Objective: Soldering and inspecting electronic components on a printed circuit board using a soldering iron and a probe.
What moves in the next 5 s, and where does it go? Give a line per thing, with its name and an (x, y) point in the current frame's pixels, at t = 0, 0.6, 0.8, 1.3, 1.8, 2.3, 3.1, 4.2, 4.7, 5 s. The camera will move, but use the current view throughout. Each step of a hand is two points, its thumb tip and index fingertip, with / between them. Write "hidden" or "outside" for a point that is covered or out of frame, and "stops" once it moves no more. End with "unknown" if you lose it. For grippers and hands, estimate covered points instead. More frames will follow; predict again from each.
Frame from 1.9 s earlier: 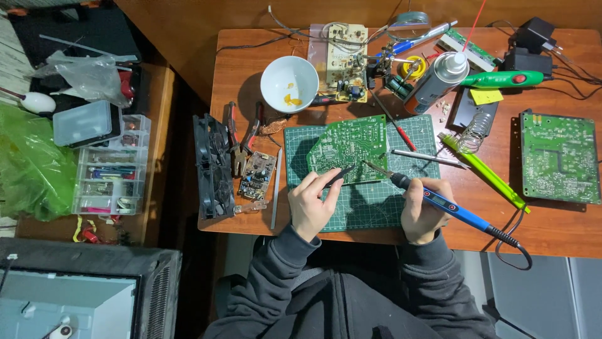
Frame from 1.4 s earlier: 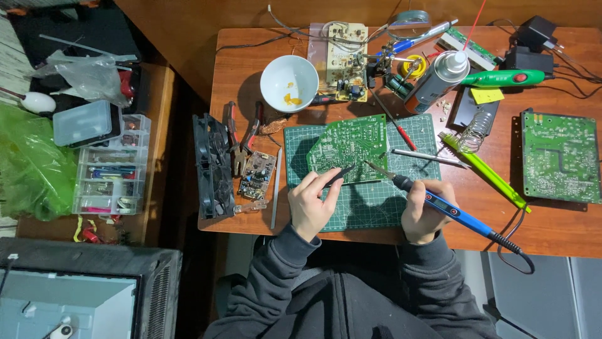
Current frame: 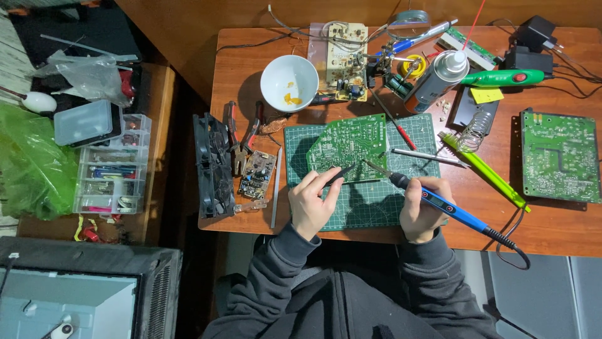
left hand: (341, 180)/(341, 170) (342, 180)/(341, 171) (341, 180)/(341, 171) (342, 181)/(341, 170) (340, 180)/(340, 170) (341, 180)/(340, 169) (341, 181)/(340, 170) (336, 184)/(322, 204) (340, 184)/(330, 200) (341, 184)/(334, 192)

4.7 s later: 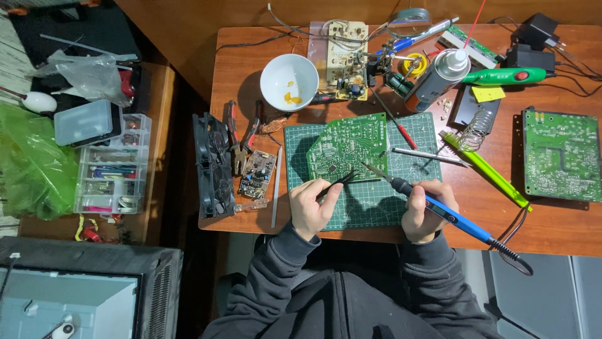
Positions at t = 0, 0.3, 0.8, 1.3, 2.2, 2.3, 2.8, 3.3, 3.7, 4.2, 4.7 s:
blue soldering iron: (440, 210) (440, 210) (440, 210) (437, 209) (437, 207) (436, 206) (436, 206) (437, 205) (440, 212) (453, 219) (458, 227)
black tweezers: (336, 184) (336, 184) (333, 181) (333, 175) (335, 170) (336, 173) (338, 178) (318, 159) (322, 156) (318, 156) (326, 160)
left hand: (340, 183)/(331, 199) (341, 183)/(334, 192) (337, 182)/(336, 179) (322, 178)/(334, 173) (325, 180)/(336, 172) (326, 179)/(337, 171) (325, 179)/(336, 173) (311, 180)/(310, 163) (317, 177)/(321, 165) (311, 179)/(327, 180) (315, 180)/(330, 182)
right hand: (420, 184)/(416, 185) (418, 184)/(416, 184) (419, 184)/(416, 184) (418, 183)/(415, 183) (417, 182)/(413, 182) (417, 181)/(413, 181) (418, 181)/(414, 181) (418, 181)/(414, 180) (421, 189)/(416, 186) (437, 197)/(431, 196) (444, 208)/(454, 205)

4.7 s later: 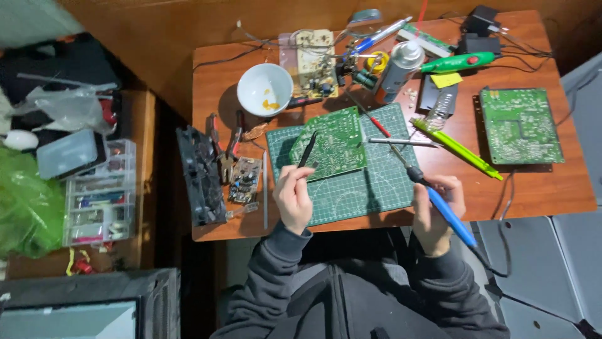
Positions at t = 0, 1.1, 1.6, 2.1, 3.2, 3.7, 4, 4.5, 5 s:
blue soldering iron: (437, 200) (446, 176) (455, 153) (455, 144) stops
black tweezers: (307, 153) (319, 158) (320, 159) (319, 161) (323, 165) (343, 177) (348, 184) (347, 188) (360, 178)
silver craft knife: (403, 142) (403, 142) (403, 142) (403, 142) (403, 142) (396, 147) (396, 145) (401, 144) (398, 179)
left hand: (299, 174)/(313, 174) (300, 176)/(317, 176) (301, 178)/(316, 177) (301, 177)/(317, 177) (306, 176)/(310, 164) (327, 185)/(340, 178) (335, 189)/(342, 183) (343, 196)/(345, 186) (363, 198)/(364, 182)
right hand: (420, 182)/(429, 179) (433, 157)/(435, 155) (440, 134)/(445, 134) (439, 124)/(460, 120) (405, 143)/(401, 140) (402, 149)/(400, 144) (403, 149)/(398, 138) (402, 148)/(399, 144) (392, 182)/(388, 175)

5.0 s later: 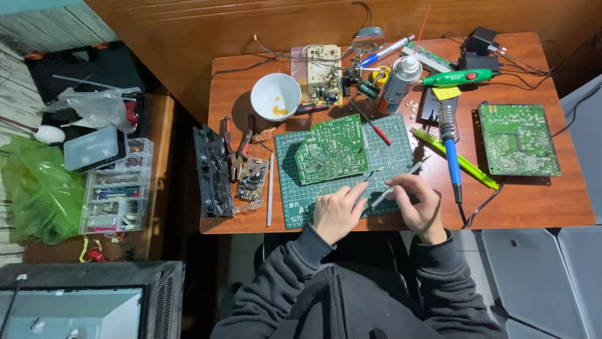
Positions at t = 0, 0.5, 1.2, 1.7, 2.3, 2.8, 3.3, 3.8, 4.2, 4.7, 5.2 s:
black tweezers: (363, 182) (377, 177) (382, 167) stops
silver craft knife: (399, 183) (410, 183) (396, 188) (373, 191) (373, 192) (373, 193) (379, 190) (391, 190) (384, 200) (377, 208) (373, 209)
translucent glue stick: (270, 189) (270, 189) (270, 189) (270, 189) (270, 189) (272, 170) (270, 178) (324, 196) (314, 201) (311, 198) (310, 202)
left hand: (366, 201)/(367, 185) (384, 187)/(389, 179) (296, 186)/(292, 176) (292, 190)/(292, 181) (278, 181)/(269, 169) (276, 178)/(269, 158) (272, 184)/(267, 168) (324, 204)/(336, 194) (342, 197)/(344, 189) (336, 193)/(338, 191) (337, 193)/(337, 190)
right hand: (393, 186)/(389, 179) (401, 181)/(403, 180) (387, 190)/(388, 189) (364, 196)/(366, 196) (363, 196)/(364, 198) (366, 194)/(366, 198) (369, 196)/(373, 203) (380, 200)/(382, 191) (392, 194)/(374, 189) (368, 197)/(365, 200) (359, 196)/(364, 201)

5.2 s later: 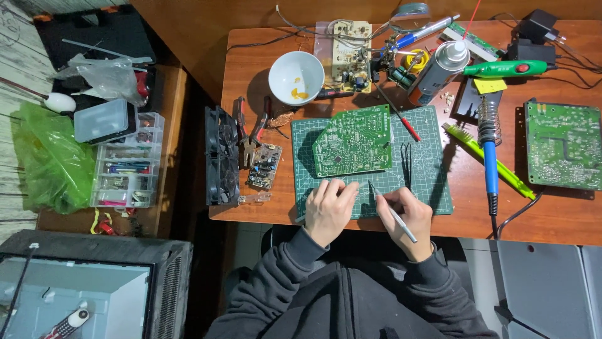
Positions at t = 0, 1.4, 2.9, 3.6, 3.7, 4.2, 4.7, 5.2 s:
silver craft knife: (394, 214) (394, 215) (380, 227) (379, 226) (379, 225) (376, 225) stops
left hand: (355, 190)/(355, 187) (357, 193)/(353, 194) (355, 194)/(350, 198) stops
right hand: (378, 196)/(383, 201) (377, 195)/(381, 200) (364, 207)/(372, 212) (364, 206)/(374, 212) (365, 206)/(374, 212) (363, 204)/(373, 210) stops

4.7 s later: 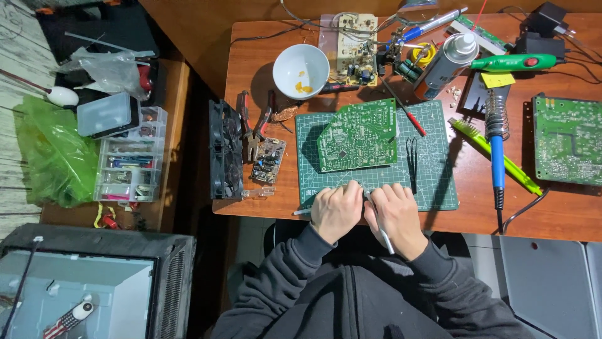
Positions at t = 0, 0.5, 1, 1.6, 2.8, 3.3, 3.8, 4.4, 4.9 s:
silver craft knife: (378, 221) (377, 219) (377, 219) (385, 222) (378, 217) (375, 215) (382, 220) (387, 214) (392, 214)
left hand: (363, 190)/(355, 196) (361, 191)/(354, 198) (359, 192)/(353, 199) (361, 189)/(355, 191) (358, 190)/(354, 197) (358, 189)/(354, 196) (362, 190)/(355, 193) (358, 195)/(383, 178) (364, 192)/(381, 174)
right hand: (366, 202)/(376, 206) (366, 201)/(375, 204) (365, 199)/(375, 203) (370, 198)/(379, 204) (368, 198)/(375, 202) (366, 195)/(374, 199) (370, 197)/(379, 205) (377, 194)/(386, 202) (382, 194)/(390, 203)

